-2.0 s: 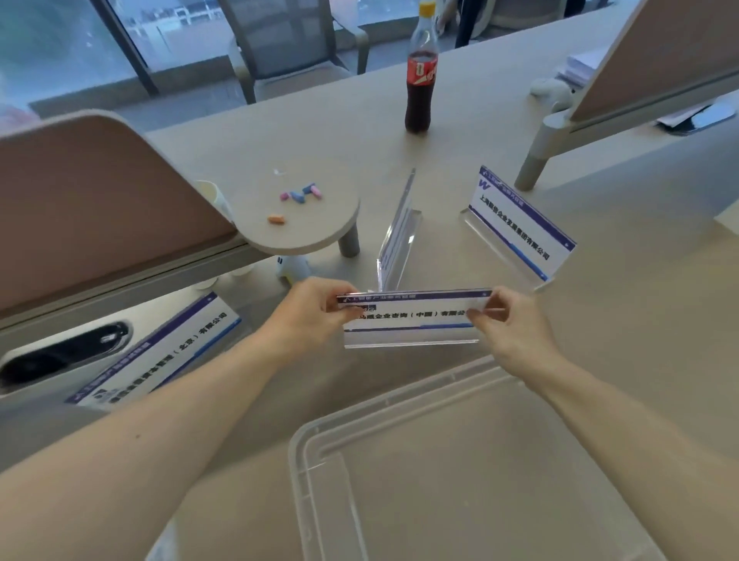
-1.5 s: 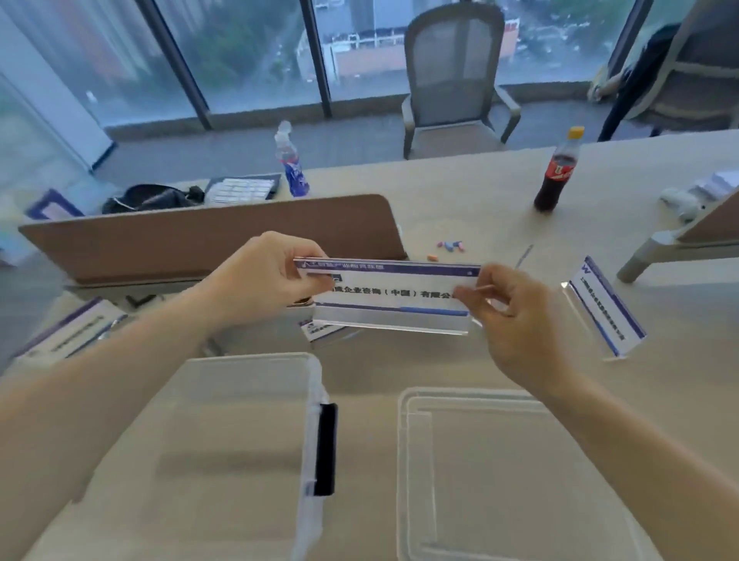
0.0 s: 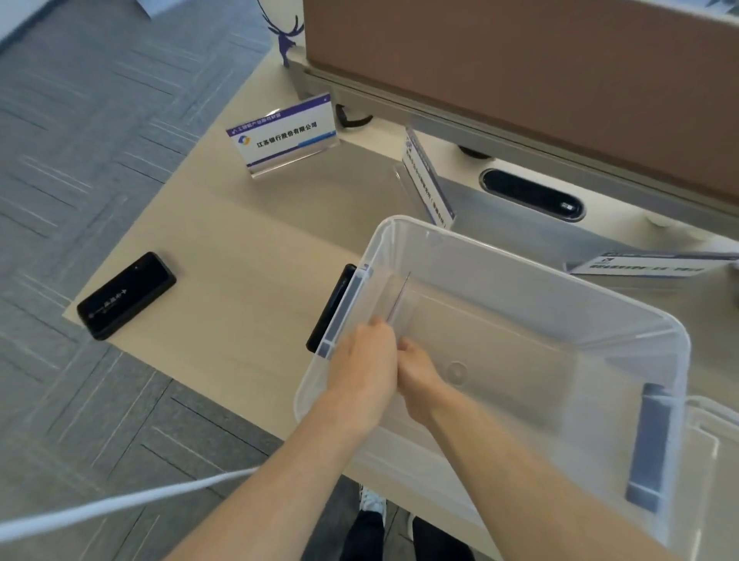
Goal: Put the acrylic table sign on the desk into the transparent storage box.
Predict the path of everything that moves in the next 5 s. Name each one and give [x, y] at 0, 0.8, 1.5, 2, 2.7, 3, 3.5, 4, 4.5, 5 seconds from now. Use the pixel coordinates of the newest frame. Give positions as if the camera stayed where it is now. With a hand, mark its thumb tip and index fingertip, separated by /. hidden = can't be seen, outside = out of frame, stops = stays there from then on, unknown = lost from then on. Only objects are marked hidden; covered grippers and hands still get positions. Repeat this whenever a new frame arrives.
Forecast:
left hand: [365, 346]/[373, 335] [364, 329]/[361, 315] outside outside outside outside outside outside outside outside
right hand: [378, 353]/[378, 348] [364, 340]/[373, 333] [714, 370]/[707, 341] outside outside outside outside outside outside unknown

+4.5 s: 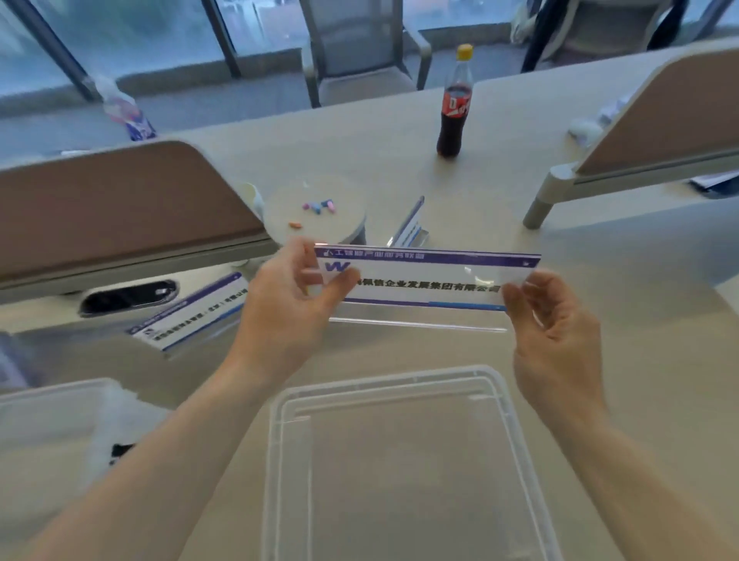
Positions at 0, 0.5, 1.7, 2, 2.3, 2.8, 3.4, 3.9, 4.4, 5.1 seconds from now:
acrylic table sign with purple W logo: [424, 283] [6, 426] outside outside outside outside outside outside stops
acrylic table sign with blue oval logo: [408, 226] [408, 226] [408, 226] [408, 226] [408, 226] [408, 226] [408, 226] [408, 226] [408, 226] [394, 247]
left hand: [356, 268]/[342, 252] outside outside outside outside outside outside outside [153, 305]/[171, 303] [382, 286]/[362, 271]
right hand: [504, 281]/[507, 281] outside outside outside outside outside outside outside [312, 324]/[326, 316] [438, 316]/[441, 306]

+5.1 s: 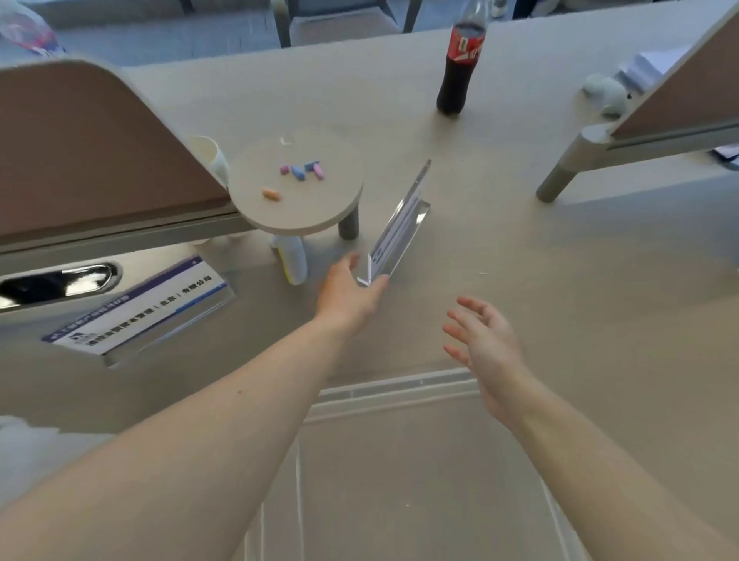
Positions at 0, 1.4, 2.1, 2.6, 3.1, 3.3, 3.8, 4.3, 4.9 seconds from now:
acrylic table sign with blue oval logo: [396, 226] [197, 133] hidden outside outside outside outside outside outside
left hand: [386, 275]/[360, 255] outside unknown
right hand: [456, 312]/[457, 299] [404, 29]/[380, 59] unknown

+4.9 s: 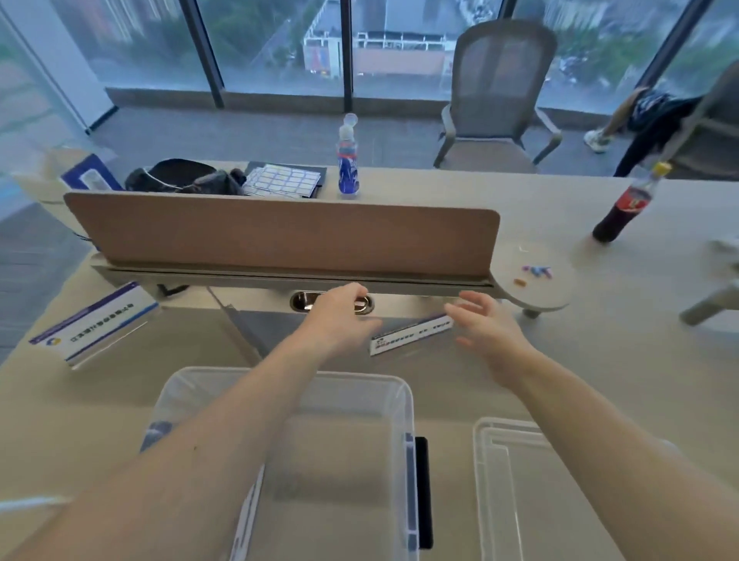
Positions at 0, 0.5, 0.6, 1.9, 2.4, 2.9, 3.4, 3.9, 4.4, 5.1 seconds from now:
acrylic table sign with (北京) company name: [411, 335] [419, 332] [420, 335] [395, 304] [287, 419] [285, 483] [298, 479] [302, 476] stops
left hand: [380, 320]/[368, 294] [392, 340]/[387, 320] [389, 339]/[392, 327] [364, 289]/[374, 288] [265, 410]/[270, 413] [259, 485]/[261, 501] [286, 477]/[267, 501] [278, 477]/[258, 495] [280, 478]/[260, 498] [281, 476]/[265, 498]
right hand: [440, 305]/[454, 296] [444, 329]/[460, 313] [440, 331]/[461, 313] [434, 277]/[453, 251] [301, 423]/[325, 396] [296, 470]/[311, 451] [299, 484]/[295, 469] [296, 479]/[301, 463] stops

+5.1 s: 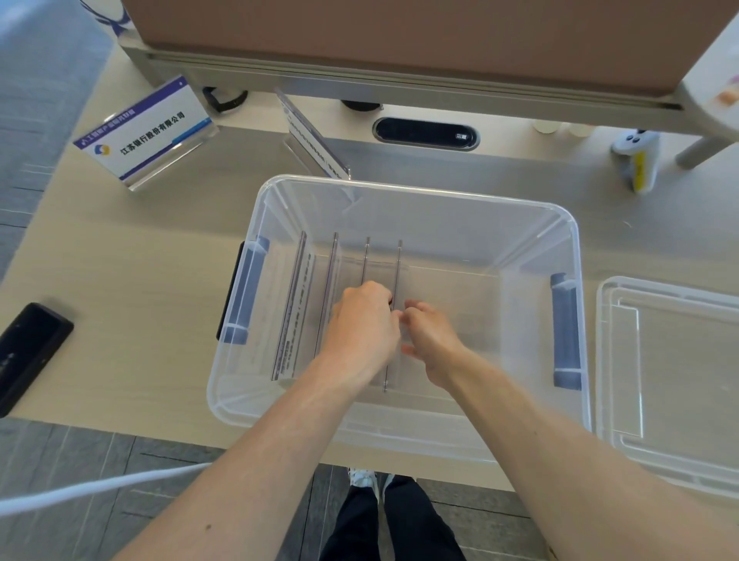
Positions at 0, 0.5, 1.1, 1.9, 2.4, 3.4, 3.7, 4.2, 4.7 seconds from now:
acrylic table sign with blue square logo: [313, 140] [313, 140] [313, 140] [313, 140] [314, 133] outside hidden hidden [616, 265]
left hand: [399, 309]/[386, 328] [402, 290]/[385, 303] [427, 69]/[391, 52] [278, 69]/[288, 45] [274, 133]/[289, 121] outside outside outside [542, 244]/[541, 219]
right hand: [403, 320]/[406, 303] [409, 307]/[420, 286] [502, 113]/[495, 99] [348, 66]/[375, 70] [320, 162]/[328, 148] outside outside unknown

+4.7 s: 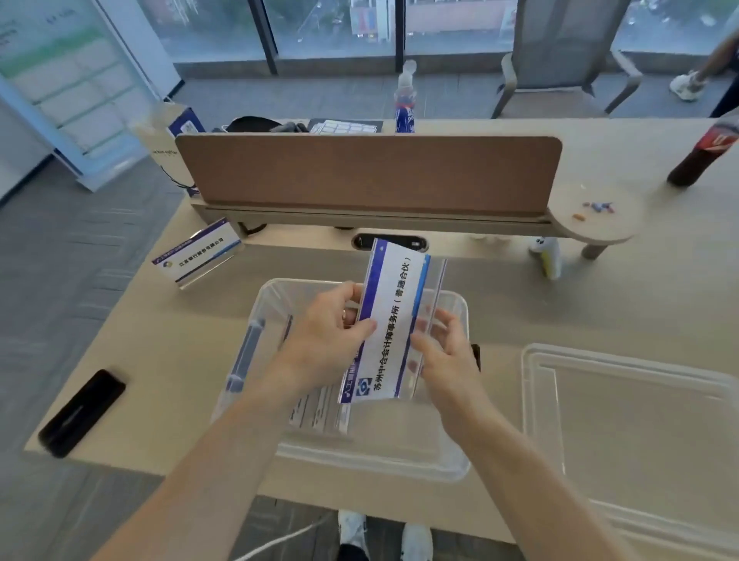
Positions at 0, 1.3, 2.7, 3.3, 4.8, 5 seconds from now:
acrylic table sign with blue square logo: [390, 324] [373, 373] [370, 385] hidden hidden hidden
acrylic table sign with multicolored logo: [199, 252] [199, 252] [199, 252] [199, 252] [196, 250] [182, 241]
left hand: [377, 316]/[379, 304] [377, 367]/[373, 352] [265, 262]/[272, 251] outside [159, 263]/[170, 260] [152, 247]/[153, 241]
right hand: [413, 334]/[419, 310] [387, 386]/[392, 372] [393, 298]/[397, 267] [218, 209]/[229, 178] [213, 235]/[227, 223] [214, 240]/[232, 229]

